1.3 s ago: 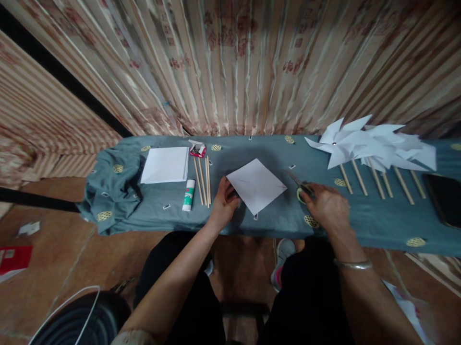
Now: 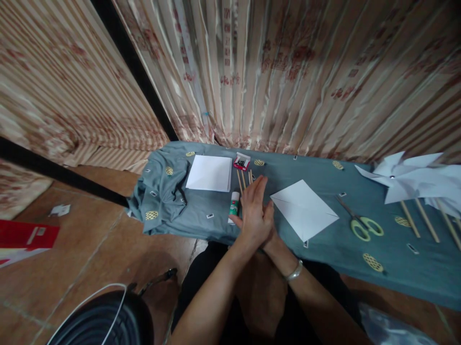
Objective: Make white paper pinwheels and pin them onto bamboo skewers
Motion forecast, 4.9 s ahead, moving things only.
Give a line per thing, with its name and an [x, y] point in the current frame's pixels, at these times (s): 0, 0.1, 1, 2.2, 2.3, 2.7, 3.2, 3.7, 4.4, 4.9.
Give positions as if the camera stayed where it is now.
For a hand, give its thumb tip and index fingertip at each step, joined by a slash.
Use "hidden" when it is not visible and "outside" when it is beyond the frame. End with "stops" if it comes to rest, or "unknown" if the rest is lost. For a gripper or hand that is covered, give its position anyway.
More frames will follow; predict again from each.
white slit paper square: [304, 210] [304, 210] [304, 210] [304, 210] [304, 210] [304, 210] [302, 201] stops
green and white glue stick: [234, 206] [234, 206] [288, 206] [341, 202] [343, 202] [341, 195] [324, 196] [320, 198] [316, 196] [316, 197]
white glue stick cap: [232, 220] [235, 219] [272, 202] [238, 201] stops
left hand: [268, 203]/[267, 178] [262, 201]/[260, 177] [282, 211]/[276, 201] [242, 204]/[242, 195] [242, 204]/[242, 194] [285, 217]/[291, 207] [311, 231]/[311, 214] stops
right hand: [236, 212]/[238, 201] [226, 216]/[231, 200] [301, 209]/[296, 202] [350, 201]/[342, 194] [352, 201]/[344, 194] [338, 197]/[347, 186] [316, 200]/[316, 196] [312, 203]/[313, 198] [308, 203]/[310, 200] [309, 202]/[310, 200]

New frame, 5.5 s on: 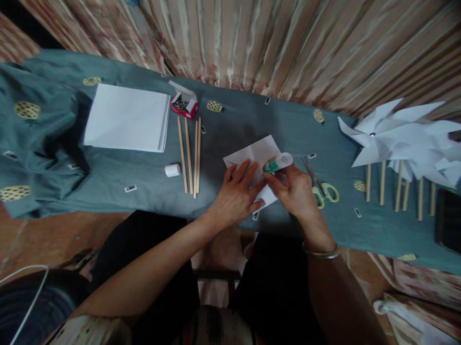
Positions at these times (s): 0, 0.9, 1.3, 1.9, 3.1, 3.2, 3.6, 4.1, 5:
white slit paper square: [258, 165] [257, 165] [257, 165] [256, 163] [279, 227] stops
green and white glue stick: [277, 163] [275, 165] [273, 164] [274, 162] [300, 174] [300, 174] [248, 186] [238, 191] [197, 169]
white glue stick cap: [173, 170] [173, 170] [173, 170] [173, 170] [170, 173] [172, 171] [207, 198] [202, 205] hidden
left hand: [265, 204]/[266, 180] [264, 205]/[265, 181] [264, 206]/[265, 180] [263, 206]/[265, 180] [173, 178]/[177, 165] [174, 179]/[179, 166] [215, 209]/[214, 188] [212, 213]/[212, 194] unknown
right hand: [266, 173]/[268, 168] [264, 175]/[266, 171] [263, 173]/[264, 169] [262, 171]/[264, 166] [298, 179]/[290, 173] [297, 181]/[289, 173] [248, 204]/[247, 195] [228, 211]/[230, 197] [258, 206]/[255, 190]

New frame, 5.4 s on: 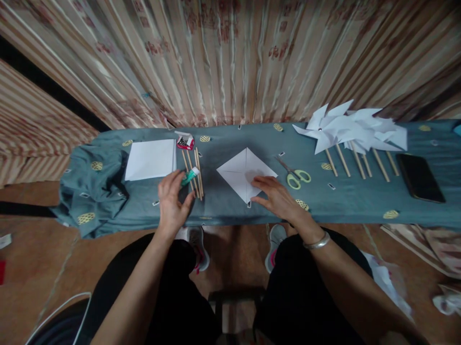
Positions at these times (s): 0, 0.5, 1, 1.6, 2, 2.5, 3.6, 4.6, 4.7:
white slit paper square: [247, 174] [243, 163] [237, 161] [244, 160] [247, 156] [249, 156] [244, 151] stops
green and white glue stick: [189, 176] [187, 178] [187, 179] [178, 172] stops
left hand: [196, 192]/[188, 175] [245, 201]/[247, 185] [214, 182]/[216, 177] [247, 205]/[249, 192] [246, 204]/[245, 189] [247, 200]/[248, 193] [246, 193]/[254, 183] [249, 191]/[255, 182] [249, 191]/[255, 182]
right hand: [251, 199]/[247, 185] [251, 201]/[250, 185] [255, 199]/[251, 187] [255, 196]/[250, 185] [258, 192]/[250, 191] [264, 192]/[256, 191] [258, 178]/[258, 172] stops

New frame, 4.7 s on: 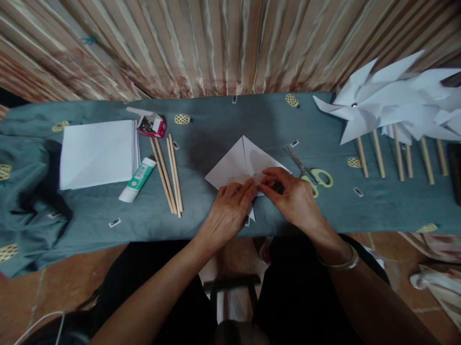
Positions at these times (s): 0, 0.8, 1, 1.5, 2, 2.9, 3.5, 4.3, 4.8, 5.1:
right hand: [260, 185]/[260, 174] [260, 183]/[259, 175] [260, 183]/[258, 176] [280, 170]/[277, 154] [265, 204]/[260, 196] [260, 187]/[258, 187] [259, 186]/[256, 187] [260, 186]/[257, 184] [270, 181]/[266, 176] [278, 177]/[274, 169]

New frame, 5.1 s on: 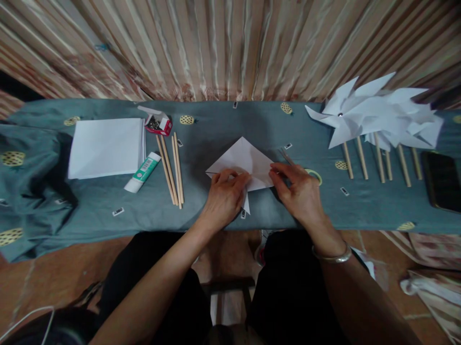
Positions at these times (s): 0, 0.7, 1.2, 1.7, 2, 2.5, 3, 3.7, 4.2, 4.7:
white slit paper square: [243, 168] [244, 172] [243, 185] [241, 191] [237, 192] [238, 191] [236, 189] [236, 189] stops
left hand: [242, 189]/[250, 177] [242, 205]/[240, 184] [218, 189]/[221, 169] [232, 209]/[238, 193] [242, 220]/[240, 196] [242, 219]/[242, 193] [241, 218]/[235, 189] [225, 205]/[228, 188] [236, 216]/[243, 200] [240, 217]/[247, 200]
right hand: [273, 173]/[269, 167] [271, 162]/[268, 151] [273, 192]/[265, 176] [268, 211]/[258, 203] [258, 222]/[252, 210] [254, 230]/[244, 218] [252, 205]/[245, 202] [248, 198]/[246, 189] stops

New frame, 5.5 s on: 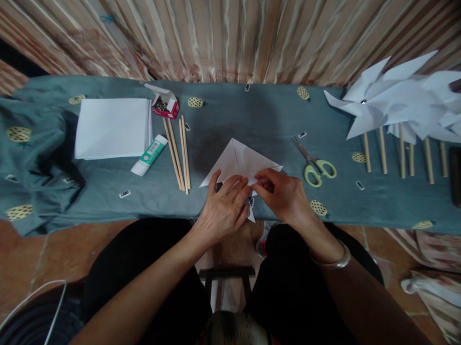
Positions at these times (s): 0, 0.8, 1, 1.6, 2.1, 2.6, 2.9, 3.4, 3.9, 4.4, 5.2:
white slit paper square: [243, 172] [243, 172] [244, 171] [241, 175] [242, 177] [243, 174] [246, 173] [243, 177] [243, 196] [242, 194] [236, 194]
left hand: [247, 205]/[255, 189] [241, 188]/[249, 182] [238, 184]/[248, 181] [227, 187]/[226, 175] [230, 197]/[220, 167] [227, 173]/[224, 149] [233, 167]/[234, 149] [226, 158]/[230, 146] [234, 157]/[239, 140] [217, 196]/[226, 190] [204, 200]/[213, 194]
right hand: [255, 185]/[253, 180] [256, 192]/[249, 193] [255, 191]/[248, 192] [261, 187]/[256, 182] [273, 173]/[268, 159] [277, 173]/[272, 156] [272, 164]/[271, 144] [267, 171]/[266, 155] [284, 204]/[280, 185] [262, 225]/[245, 203] [254, 208]/[234, 196]

